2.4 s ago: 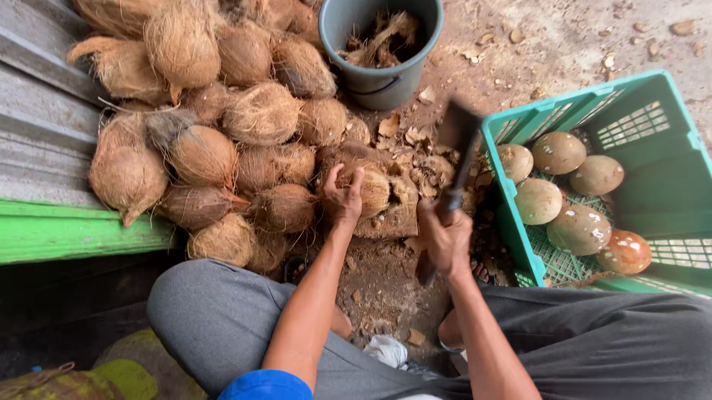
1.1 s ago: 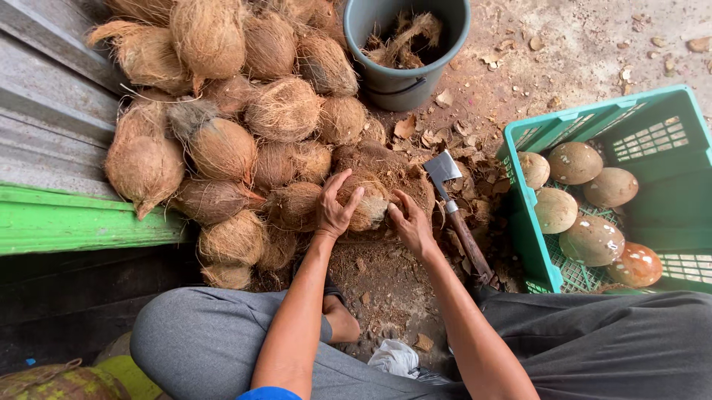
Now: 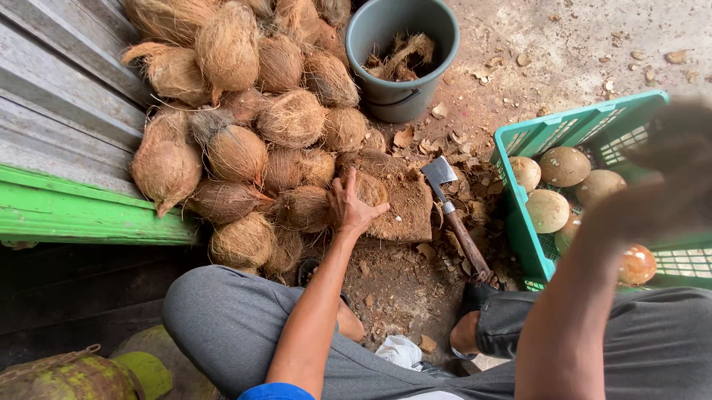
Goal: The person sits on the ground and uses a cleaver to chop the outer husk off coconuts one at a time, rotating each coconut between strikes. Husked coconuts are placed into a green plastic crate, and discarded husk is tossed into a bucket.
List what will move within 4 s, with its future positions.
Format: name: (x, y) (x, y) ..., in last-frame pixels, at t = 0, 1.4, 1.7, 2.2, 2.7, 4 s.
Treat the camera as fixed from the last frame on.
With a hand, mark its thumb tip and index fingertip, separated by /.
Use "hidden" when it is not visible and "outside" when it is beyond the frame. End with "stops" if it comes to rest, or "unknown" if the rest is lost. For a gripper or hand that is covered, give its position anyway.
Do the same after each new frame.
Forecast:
cleaver with wooden handle: (448, 209) (467, 169) (424, 230) (420, 232) (425, 226) (421, 231)
round brown coconut: (364, 194) (378, 202) stops
left hand: (389, 207)/(350, 168) (383, 176)/(368, 180) (373, 166)/(369, 181) (370, 169)/(366, 183) (369, 168)/(367, 181) (374, 166)/(371, 183)
right hand: (682, 123)/outside (453, 202)/(462, 194) (423, 240)/(429, 243) (421, 237)/(422, 250) (417, 239)/(417, 246) (414, 241)/(421, 251)

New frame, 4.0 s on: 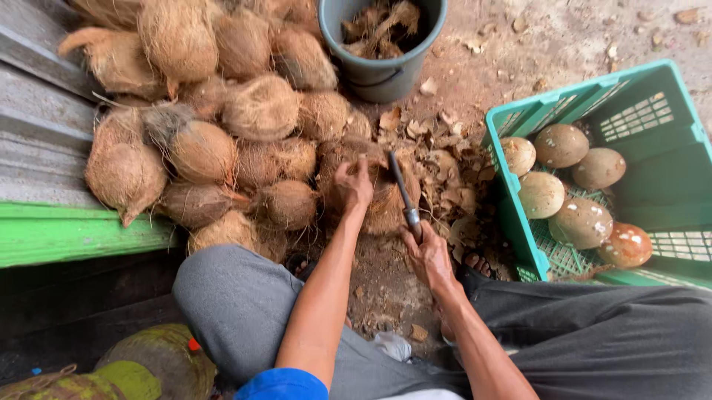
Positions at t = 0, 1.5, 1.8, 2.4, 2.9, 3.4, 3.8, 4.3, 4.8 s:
cleaver with wooden handle: (412, 217) (411, 216) (413, 218) (409, 218) (436, 204) (421, 211) (420, 217) (426, 210) (413, 213)
left hand: (360, 149)/(358, 167) (364, 150)/(361, 164) (361, 154)/(357, 161) (362, 154)/(344, 154) (360, 156)/(352, 157) (357, 165)/(350, 161) (358, 164)/(352, 163) (362, 171)/(357, 166) (367, 172)/(355, 166)
right hand: (404, 228)/(412, 237) (403, 227)/(410, 234) (408, 232)/(412, 237) (401, 233)/(410, 238) (413, 213)/(419, 232) (401, 224)/(402, 234) (399, 227)/(401, 236) (410, 224)/(414, 235) (406, 228)/(419, 241)

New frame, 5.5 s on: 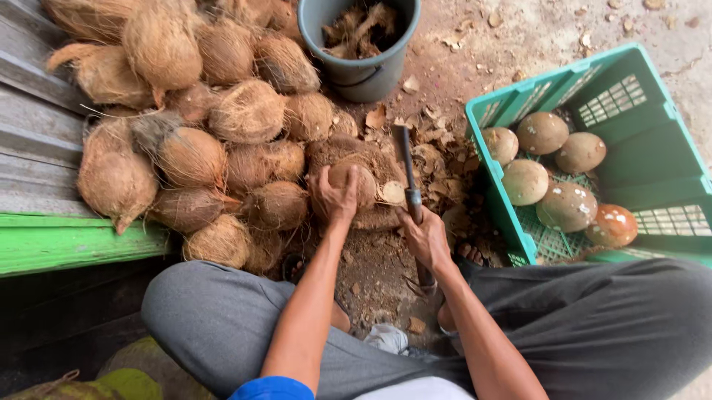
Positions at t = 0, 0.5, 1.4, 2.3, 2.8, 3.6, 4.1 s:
cleaver with wooden handle: (414, 200) (404, 211) (418, 206) (393, 214) (396, 206) (412, 211) (390, 210)
left hand: (356, 167)/(331, 167) (332, 174)/(319, 170) (345, 160)/(345, 171) (345, 163)/(342, 170) (350, 176)/(331, 164) (341, 159)/(340, 165) (345, 157)/(343, 169)
right hand: (396, 216)/(406, 231) (405, 229)/(408, 231) (392, 218)/(401, 234) (381, 228)/(386, 238) (387, 216)/(394, 224) (390, 214)/(394, 228) (386, 221)/(391, 232)

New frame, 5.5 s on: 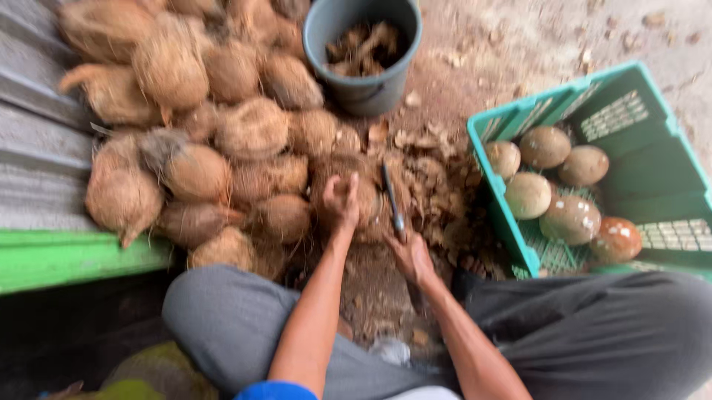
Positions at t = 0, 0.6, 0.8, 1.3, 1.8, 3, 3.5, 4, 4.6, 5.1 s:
cleaver with wooden handle: (398, 222) (408, 215) (406, 215) (408, 214) (411, 212) (409, 213) (420, 215) (402, 227) (412, 217) (396, 225)
left hand: (354, 176)/(343, 180) (351, 170)/(346, 176) (351, 169)/(346, 175) (348, 172)/(344, 178) (353, 173)/(343, 182) (339, 174)/(344, 188) (343, 176)/(347, 189) (345, 174)/(347, 189) (352, 172)/(351, 185) (354, 183)/(340, 191)
right hand: (387, 235)/(397, 248) (394, 228)/(404, 232) (395, 229)/(400, 237) (391, 230)/(392, 235) (397, 223)/(402, 230) (391, 231)/(398, 244) (397, 231)/(397, 240) (391, 236)/(393, 245) (396, 227)/(399, 237) (386, 241)/(399, 254)

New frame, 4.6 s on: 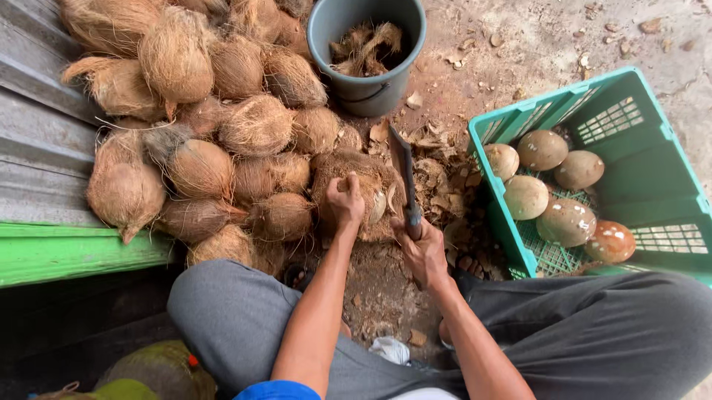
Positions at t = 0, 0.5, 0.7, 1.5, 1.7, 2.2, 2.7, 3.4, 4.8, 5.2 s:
cleaver with wooden handle: (412, 216) (396, 224) (400, 221) (422, 224) (409, 217) (410, 221) (407, 219) (434, 204) (421, 207) (412, 210)
left hand: (352, 170)/(351, 184) (354, 181)/(340, 189) (357, 185)/(344, 178) (348, 173)/(346, 182) (352, 172)/(349, 182) (356, 174)/(350, 182) (351, 173)/(343, 180) (350, 169)/(346, 180) (347, 168)/(347, 178) (345, 166)/(346, 179)
right hand: (396, 226)/(399, 236) (385, 240)/(398, 253) (387, 235)/(398, 248) (399, 229)/(400, 239) (396, 235)/(399, 243) (396, 228)/(404, 244) (396, 235)/(405, 242) (404, 222)/(406, 232) (401, 224)/(408, 238) (393, 226)/(394, 236)

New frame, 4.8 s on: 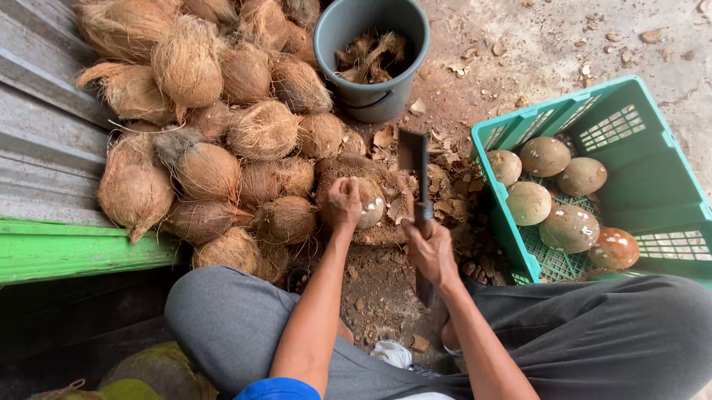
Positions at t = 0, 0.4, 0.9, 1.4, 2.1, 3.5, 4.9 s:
cleaver with wooden handle: (424, 212) (415, 215) (409, 224) (400, 227) (403, 220) (433, 211) (407, 227)
right hand: (404, 229)/(410, 244) (396, 231)/(396, 241) (392, 231)/(396, 240) (392, 245)/(396, 252) (393, 235)/(400, 243) (416, 227)/(424, 243) (386, 236)/(393, 251)

